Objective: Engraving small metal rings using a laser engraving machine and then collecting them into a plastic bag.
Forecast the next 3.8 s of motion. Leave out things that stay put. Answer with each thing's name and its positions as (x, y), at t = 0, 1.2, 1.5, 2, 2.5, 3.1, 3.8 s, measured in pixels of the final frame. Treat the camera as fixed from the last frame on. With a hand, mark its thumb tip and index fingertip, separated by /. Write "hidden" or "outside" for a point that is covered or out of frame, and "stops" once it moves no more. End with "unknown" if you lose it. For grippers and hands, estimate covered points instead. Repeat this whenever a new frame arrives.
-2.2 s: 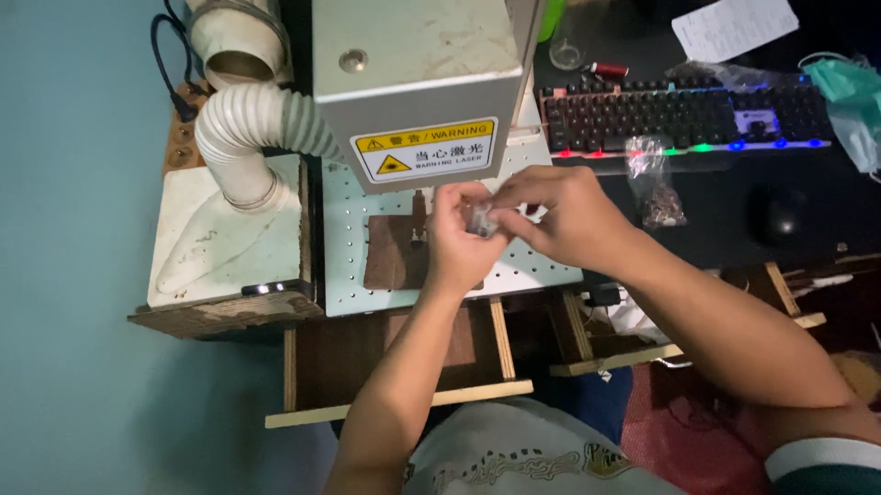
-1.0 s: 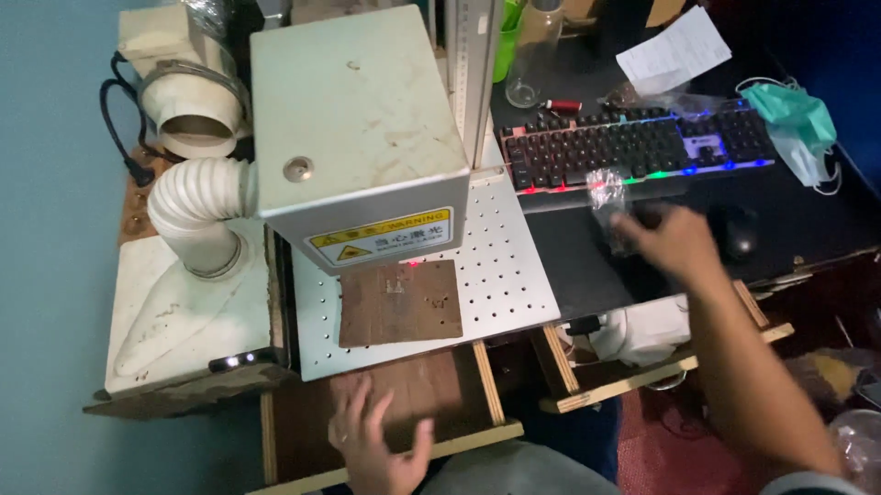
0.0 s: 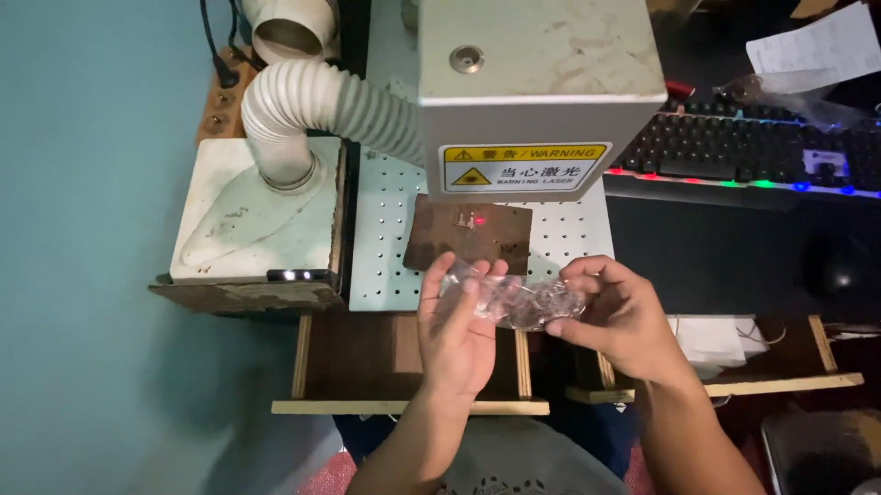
small clear plastic bag of rings: (520, 301) (518, 299) (520, 301) (537, 289) (644, 259) (668, 176) (662, 186)
brown wooden board: (468, 237) (468, 237) (468, 237) (468, 237) (468, 237) (468, 237) (486, 227)
bunch of small metal rings: hidden hidden (490, 315) (490, 310) (476, 311) (460, 311) hidden
left hand: (472, 286)/(450, 254) (461, 280)/(485, 277) (467, 280)/(489, 279) (469, 281)/(490, 279) (459, 282)/(476, 293) (446, 291)/(460, 289) (504, 273)/(495, 275)
right hand: (549, 332)/(564, 272) (541, 301)/(511, 283) (534, 298)/(524, 290) (568, 283)/(555, 272) (633, 276)/(627, 261) (652, 212)/(692, 194) (511, 257)/(511, 221)

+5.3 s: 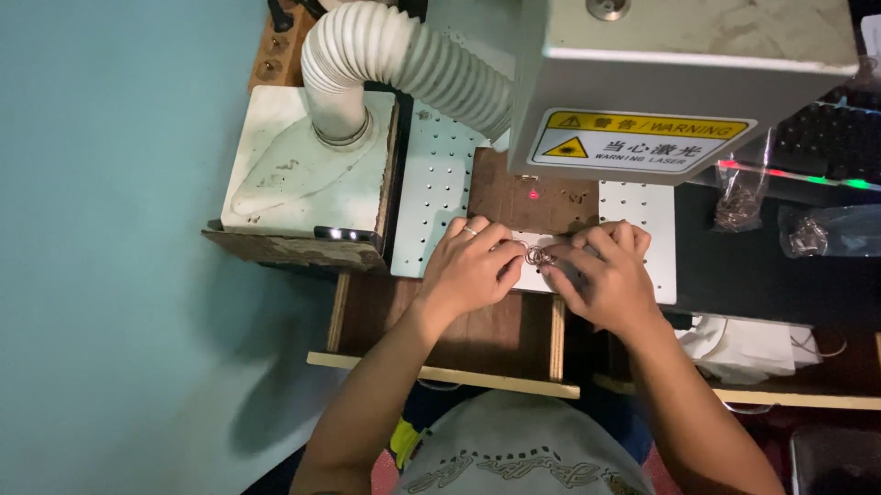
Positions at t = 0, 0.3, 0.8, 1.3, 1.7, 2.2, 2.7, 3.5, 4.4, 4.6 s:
small metal ring: hidden hidden hidden (557, 199) (559, 197) (537, 190) stops
left hand: (525, 253)/(518, 255) (524, 252)/(524, 249) (522, 247)/(522, 241) (505, 214)/(493, 180) (504, 224)/(496, 197) (508, 216)/(502, 193) (527, 197)/(526, 184) (525, 188)/(521, 180) (523, 186)/(522, 174) (527, 193)/(524, 171)
right hand: (550, 264)/(555, 257) (549, 265)/(555, 254) (556, 256)/(555, 245) (564, 201)/(562, 193) (568, 196)/(566, 191) (553, 200)/(556, 197) (547, 195)/(552, 191) stops

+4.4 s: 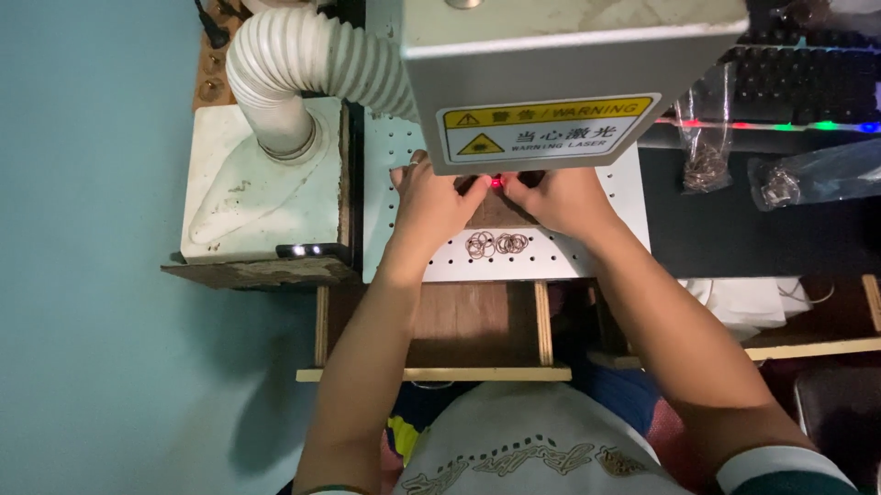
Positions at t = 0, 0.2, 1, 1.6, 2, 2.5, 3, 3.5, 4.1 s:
left hand: (482, 177)/(480, 165) (486, 184)/(482, 161) (486, 182)/(480, 154) (485, 180)/(481, 148) (485, 179)/(477, 166) (483, 177)/(476, 159) (455, 200)/(447, 185) (498, 183)/(488, 163) (473, 177)/(477, 166)
right hand: (502, 175)/(512, 173) (505, 178)/(516, 177) (509, 167)/(511, 169) (493, 169)/(507, 166) (493, 170)/(507, 167) (495, 172)/(511, 170) (545, 175)/(547, 163) (512, 137)/(504, 133) (510, 149)/(501, 150)

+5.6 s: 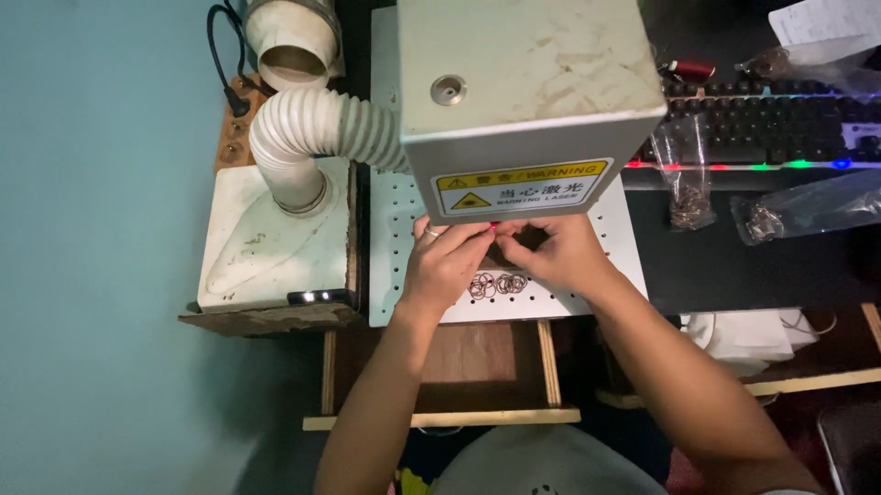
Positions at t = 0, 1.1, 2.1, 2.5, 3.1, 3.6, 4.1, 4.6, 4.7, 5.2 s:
left hand: (489, 231)/(494, 237) (482, 224)/(467, 197) (466, 269)/(435, 225) (469, 277)/(435, 238) (469, 279)/(440, 236) (470, 282)/(443, 233) (470, 282)/(443, 238) (473, 285)/(442, 241) (473, 287)/(442, 239) (466, 275)/(432, 237)
right hand: (496, 237)/(499, 223) (494, 223)/(508, 215) (544, 269)/(555, 225) (550, 270)/(550, 235) (554, 271)/(552, 235) (557, 271)/(554, 239) (556, 270)/(553, 238) (557, 271)/(550, 235) (561, 271)/(552, 231) (575, 261)/(565, 224)

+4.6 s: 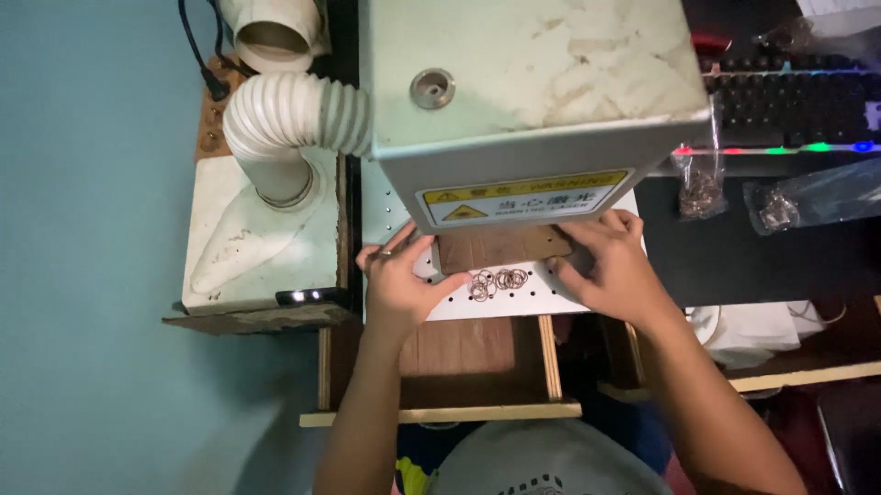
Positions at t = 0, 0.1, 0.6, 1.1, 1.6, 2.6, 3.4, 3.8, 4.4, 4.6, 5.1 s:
small metal ring: hidden hidden hidden (490, 218) (490, 218) (494, 219) (484, 215) (510, 212) stops
small metal ring: hidden hidden hidden hidden hidden hidden hidden hidden (521, 285) (521, 305) (496, 282)
left hand: (469, 282)/(437, 236) (470, 284)/(436, 234) (461, 273)/(425, 233) (455, 268)/(426, 235) (453, 265)/(428, 239) (452, 270)/(436, 240) (457, 272)/(445, 236) (458, 267)/(439, 236) (465, 286)/(456, 265) (507, 314)/(502, 295) (486, 280)/(493, 272)
right hand: (557, 267)/(550, 229) (562, 267)/(553, 225) (576, 258)/(566, 218) (603, 242)/(587, 207) (511, 204)/(501, 183) (509, 210)/(496, 192) (503, 215)/(493, 210) (485, 312)/(483, 297) (528, 288)/(535, 312) (532, 302)/(562, 319) (497, 283)/(501, 282)

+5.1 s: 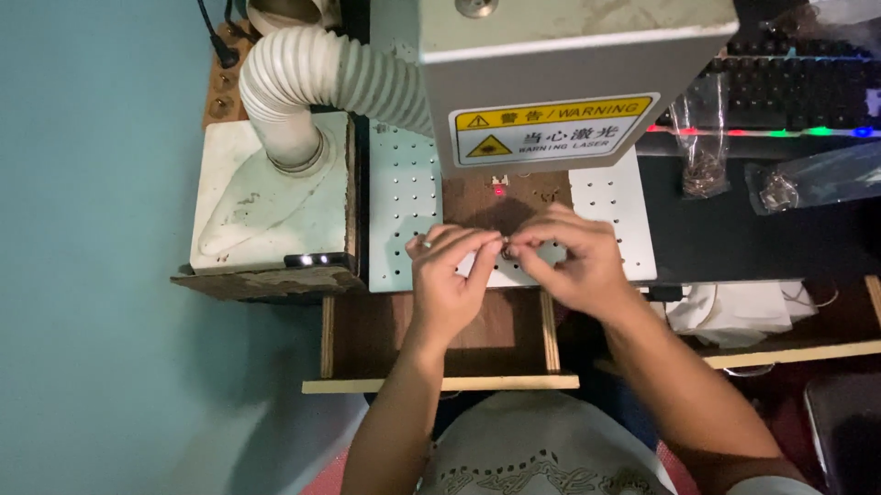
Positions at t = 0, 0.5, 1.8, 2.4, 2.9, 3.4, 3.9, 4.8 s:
small metal ring: (505, 243) (499, 186) stops
left hand: (496, 241)/(503, 234) (491, 197)/(484, 182) (490, 191)/(485, 186) (474, 220)/(454, 184) (465, 244)/(438, 196) stops
right hand: (506, 245)/(510, 243) (513, 188)/(508, 179) (506, 192)/(501, 183) (552, 193)/(566, 172) (551, 240)/(559, 190) (551, 242)/(558, 193) (551, 243)/(559, 193) (567, 237)/(579, 187)

